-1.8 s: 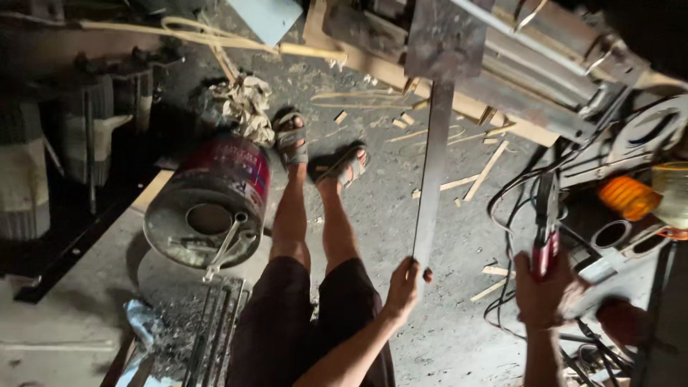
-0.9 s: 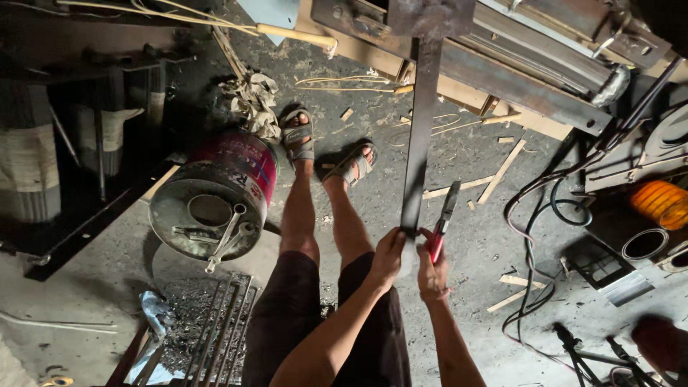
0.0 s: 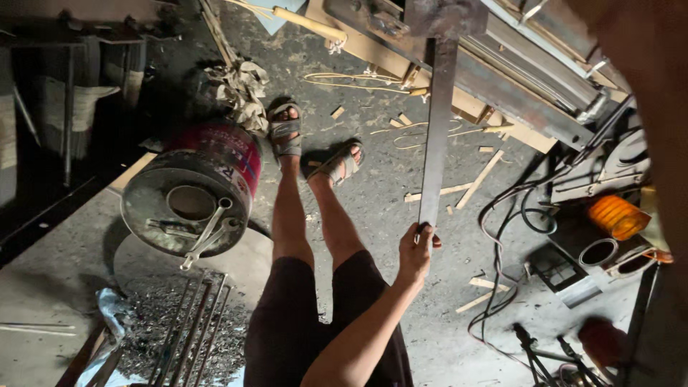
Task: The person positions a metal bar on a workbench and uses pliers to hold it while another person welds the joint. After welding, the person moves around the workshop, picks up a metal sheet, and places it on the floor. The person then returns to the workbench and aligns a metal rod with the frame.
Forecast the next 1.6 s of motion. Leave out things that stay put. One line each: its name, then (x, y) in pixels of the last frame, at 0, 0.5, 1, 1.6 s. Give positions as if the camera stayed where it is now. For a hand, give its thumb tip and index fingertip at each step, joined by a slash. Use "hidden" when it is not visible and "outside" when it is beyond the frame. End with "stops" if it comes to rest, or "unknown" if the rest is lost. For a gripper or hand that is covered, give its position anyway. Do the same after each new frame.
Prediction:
long flat metal bar with square end plate: (440, 108) (441, 105) (429, 100) (414, 106)
red-handled pliers: (496, 141) (565, 55) (497, 201) (480, 173)
left hand: (430, 225)/(435, 228) (426, 215)/(430, 216) (413, 217)/(418, 218) (388, 226)/(394, 228)

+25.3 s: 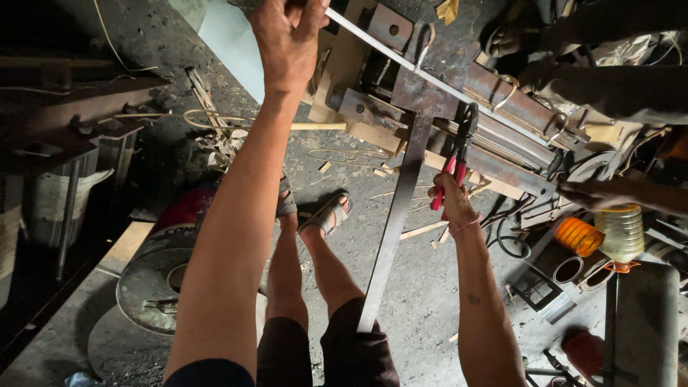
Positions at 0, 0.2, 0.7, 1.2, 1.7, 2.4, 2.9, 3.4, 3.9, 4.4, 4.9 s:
long flat metal bar with square end plate: (407, 181) (407, 181) (407, 181) (407, 181) (397, 176) (382, 169) (378, 172) (372, 172) (362, 167) (383, 172) (345, 162)
red-handled pliers: (458, 157) (459, 157) (458, 158) (455, 161) (432, 254) (413, 277) (415, 274) (411, 272) (416, 275) (414, 279) (395, 291)
left hand: outside outside outside outside (373, 271)/(380, 277) (355, 263)/(358, 264) (347, 269)/(344, 261) (324, 266)/(322, 265) (299, 258)/(299, 258) (347, 284)/(341, 280) (261, 241)/(247, 233)
right hand: (441, 175)/(435, 182) (441, 175)/(436, 182) (442, 177)/(435, 183) (441, 188)/(433, 187) (413, 277)/(415, 265) (399, 300)/(398, 289) (402, 299)/(400, 290) (399, 295)/(397, 288) (405, 298)/(405, 293) (402, 301)/(402, 296) (387, 316)/(387, 310)

